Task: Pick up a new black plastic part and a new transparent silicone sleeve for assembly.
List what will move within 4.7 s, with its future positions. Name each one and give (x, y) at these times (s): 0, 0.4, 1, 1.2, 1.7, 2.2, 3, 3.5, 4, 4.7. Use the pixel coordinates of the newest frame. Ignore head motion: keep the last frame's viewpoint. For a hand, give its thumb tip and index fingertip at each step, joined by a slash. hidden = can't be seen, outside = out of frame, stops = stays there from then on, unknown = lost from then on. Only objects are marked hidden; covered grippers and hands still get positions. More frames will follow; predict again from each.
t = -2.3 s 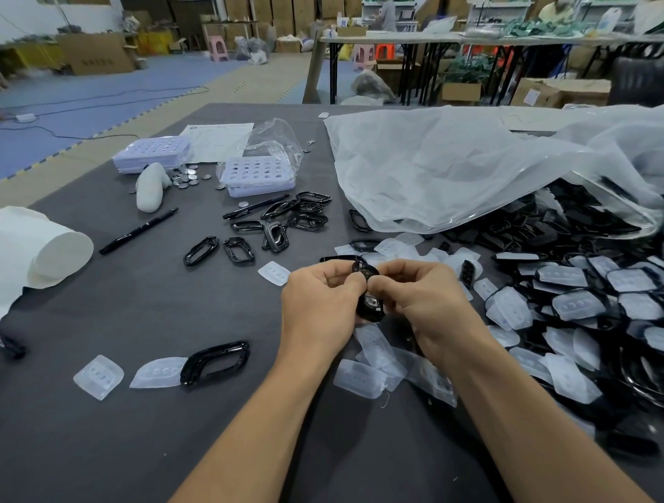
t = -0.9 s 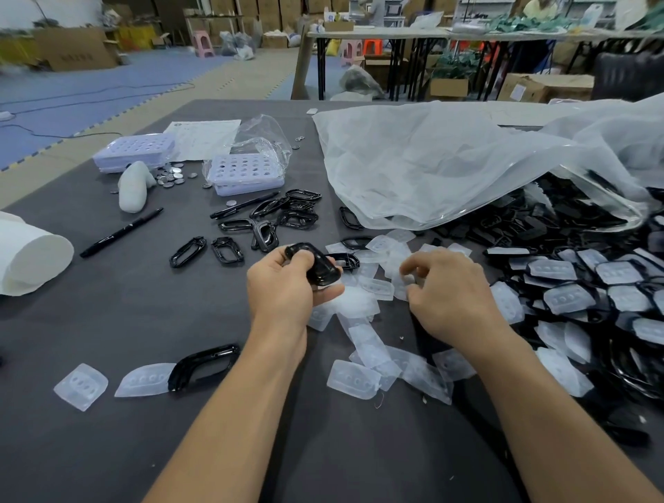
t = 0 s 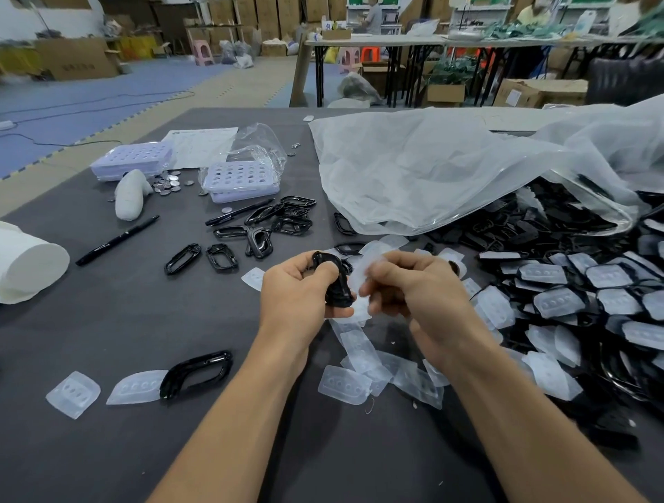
black plastic key fob shell: (334, 280) (335, 280) (334, 279) (338, 280) (339, 282) (341, 281) (354, 277) (349, 273) (347, 274) (346, 283)
transparent silicone sleeve: (365, 265) (364, 259) (364, 260) (365, 270) (368, 271) (360, 262) (357, 272) (353, 268) (347, 267) (349, 275)
left hand: (332, 268)/(343, 270) (333, 270)/(346, 268) (330, 266)/(342, 267) (333, 268)/(344, 267) (335, 273)/(347, 270) (337, 272)/(346, 262) (338, 259)/(368, 255) (346, 296)/(368, 270) (346, 300)/(369, 261) (355, 277)/(366, 268)
right hand: (369, 263)/(366, 275) (368, 273)/(362, 249) (367, 266)/(375, 269) (374, 248)/(375, 261) (375, 272)/(387, 260) (361, 278)/(369, 261) (363, 273)/(375, 296) (354, 278)/(374, 298) (351, 278)/(363, 296) (354, 286)/(358, 305)

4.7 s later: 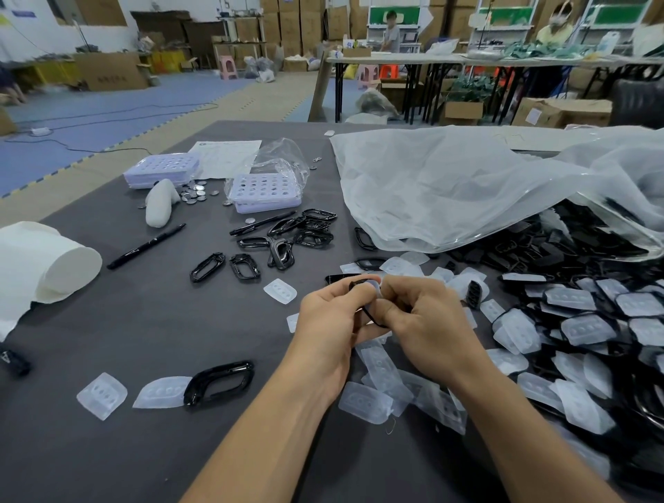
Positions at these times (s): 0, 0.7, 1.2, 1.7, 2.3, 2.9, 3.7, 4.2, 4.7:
black plastic key fob shell: (367, 300) (369, 292) (378, 291) (378, 292) (380, 294) (375, 289) (386, 291) (385, 295) (385, 300)
transparent silicone sleeve: (370, 291) (369, 289) (378, 288) (378, 291) (379, 293) (374, 289) (383, 291) (382, 295) (384, 300)
left hand: (375, 294)/(388, 285) (368, 291)/(379, 276) (369, 288)/(384, 272) (366, 285)/(387, 274) (369, 291)/(374, 281) (359, 287)/(362, 279) (372, 300)/(378, 285) (369, 294)/(371, 284) (366, 293)/(379, 291)
right hand: (375, 303)/(379, 323) (381, 294)/(377, 303) (387, 296)/(386, 299) (387, 289)/(383, 296) (387, 290)/(385, 288) (384, 288)/(381, 280) (390, 283)/(388, 281) (391, 292)/(384, 288) (395, 287)/(384, 292)

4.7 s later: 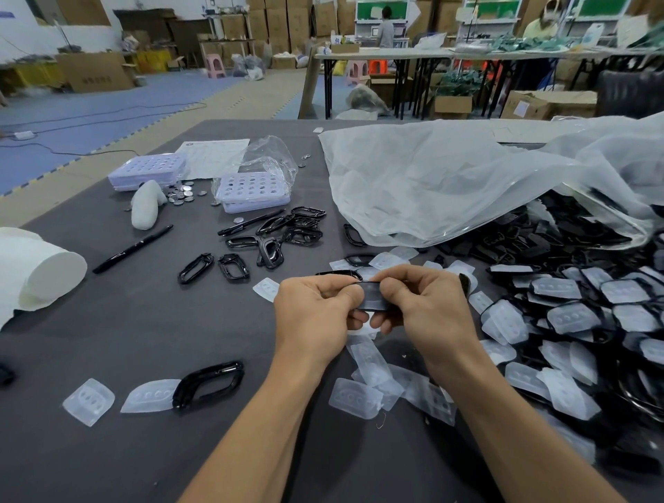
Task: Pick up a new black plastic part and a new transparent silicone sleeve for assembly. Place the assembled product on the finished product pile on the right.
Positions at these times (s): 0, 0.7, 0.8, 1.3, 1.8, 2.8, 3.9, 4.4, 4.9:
black plastic key fob shell: (373, 296) (379, 295) (376, 298) (380, 297) (381, 293) (378, 295) (378, 305) (492, 291) hidden
transparent silicone sleeve: (372, 296) (377, 295) (374, 298) (377, 297) (378, 293) (375, 295) (376, 305) (493, 290) hidden
left hand: (355, 290)/(368, 287) (356, 297)/(374, 280) (355, 299)/(370, 286) (351, 318)/(380, 291) (362, 305)/(368, 306) (358, 307)/(369, 311) (357, 304)/(373, 298) (359, 309)/(374, 279) (375, 314)/(383, 316)
right hand: (384, 282)/(372, 288) (387, 300)/(374, 285) (387, 304)/(371, 287) (395, 308)/(374, 287) (390, 295)/(376, 279) (385, 291)/(375, 283) (373, 324)/(357, 291) (495, 304)/(481, 275) (537, 318)/(492, 270)

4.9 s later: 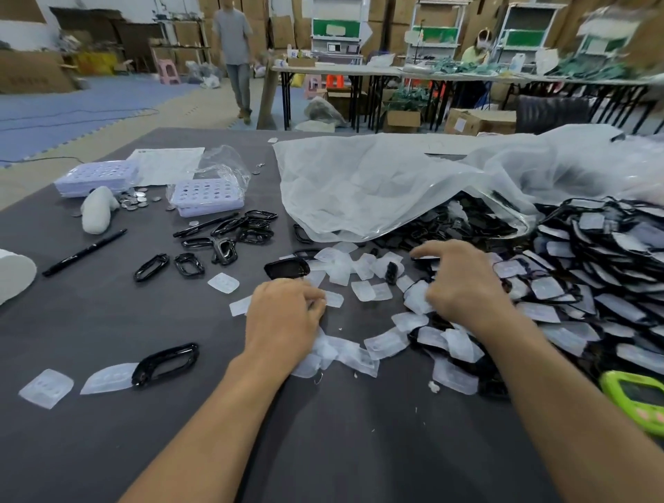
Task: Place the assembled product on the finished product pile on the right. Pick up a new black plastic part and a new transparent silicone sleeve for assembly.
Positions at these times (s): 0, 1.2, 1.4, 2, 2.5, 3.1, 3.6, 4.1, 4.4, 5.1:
glossy black plastic frame: (166, 365) (166, 365) (166, 365) (244, 263) (255, 278) (279, 274) (283, 271) (289, 276) (281, 258) (287, 258)
transparent silicone sleeve: hidden (285, 265) (288, 268) (283, 327) stops
black plastic button insert: hidden hidden hidden hidden hidden hidden (296, 276) (305, 255) (305, 269) (296, 260)
left hand: (319, 295)/(326, 296) (281, 249)/(280, 259) (214, 301)/(225, 298) (238, 274)/(247, 260) (254, 262)/(265, 256) (276, 263)/(279, 260) (279, 262)/(286, 255) (287, 282)/(297, 259) (275, 262)/(284, 242) (284, 267)/(288, 260)
right hand: (443, 288)/(412, 254) (295, 269)/(293, 265) (300, 269)/(299, 270) (309, 262)/(302, 268) (328, 250)/(311, 245) (396, 260)/(385, 247) (299, 274)/(292, 264) (312, 267)/(309, 251) (306, 271)/(303, 260) (306, 285)/(304, 245)

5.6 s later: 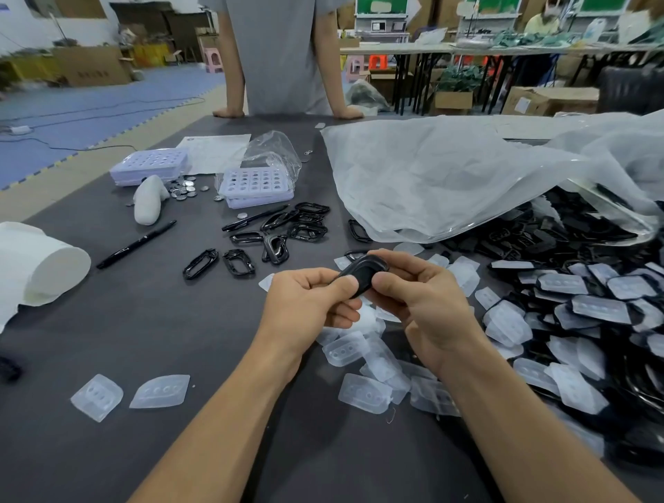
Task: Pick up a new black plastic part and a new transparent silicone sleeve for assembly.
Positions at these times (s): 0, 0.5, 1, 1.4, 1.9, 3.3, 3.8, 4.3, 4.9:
glossy black plastic frame: (361, 276) (362, 269) (363, 267) (358, 267) (357, 284) (354, 289) (362, 281) (325, 278) (336, 292)
black plastic button insert: (363, 275) (361, 271) (362, 270) (367, 277) (371, 287) (356, 282) (341, 280) (327, 278) (336, 290)
left hand: (352, 281)/(355, 293) (330, 251)/(360, 283) (348, 288)/(351, 277) (338, 280)/(349, 259) (343, 273)/(360, 254) (357, 291)/(362, 272) (357, 273)/(360, 264) (320, 271)/(339, 272) (333, 287)/(344, 275)
right hand: (370, 282)/(367, 260) (372, 276)/(365, 270) (374, 277)/(370, 271) (372, 286)/(362, 270) (375, 281)/(362, 263) (352, 300)/(355, 287) (360, 283)/(359, 284) (405, 284)/(397, 285) (357, 277)/(371, 280)

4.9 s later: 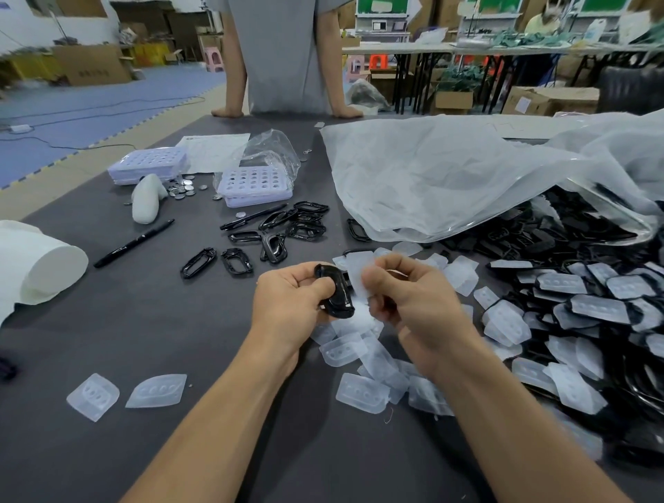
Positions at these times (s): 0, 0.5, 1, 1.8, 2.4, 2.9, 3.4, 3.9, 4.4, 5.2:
glossy black plastic frame: (334, 290) (343, 292) (350, 289) (355, 289) (353, 290) (351, 289) (356, 285) (360, 286) (347, 282) (357, 282)
black plastic button insert: (334, 288) (339, 289) (350, 287) (350, 287) (350, 288) (348, 287) (356, 285) (360, 286) (347, 282) (357, 282)
transparent silicone sleeve: (359, 272) (352, 281) (379, 265) (355, 288) (365, 270) (367, 277) (355, 281) (359, 283) (347, 280) (357, 281)
left hand: (331, 285)/(342, 273) (352, 282)/(357, 272) (344, 280)/(355, 264) (342, 278)/(361, 269) (337, 283)/(365, 272) (338, 282)/(361, 272) (339, 278)/(361, 270) (347, 279)/(362, 277) (336, 279)/(347, 264) (340, 286)/(360, 281)
right hand: (355, 275)/(369, 278) (350, 278)/(360, 282) (380, 264)/(385, 266) (362, 276)/(366, 294) (373, 265)/(370, 273) (366, 283)/(370, 262) (357, 271)/(362, 271) (363, 269)/(372, 292) (355, 284)/(354, 280) (376, 275)/(366, 274)

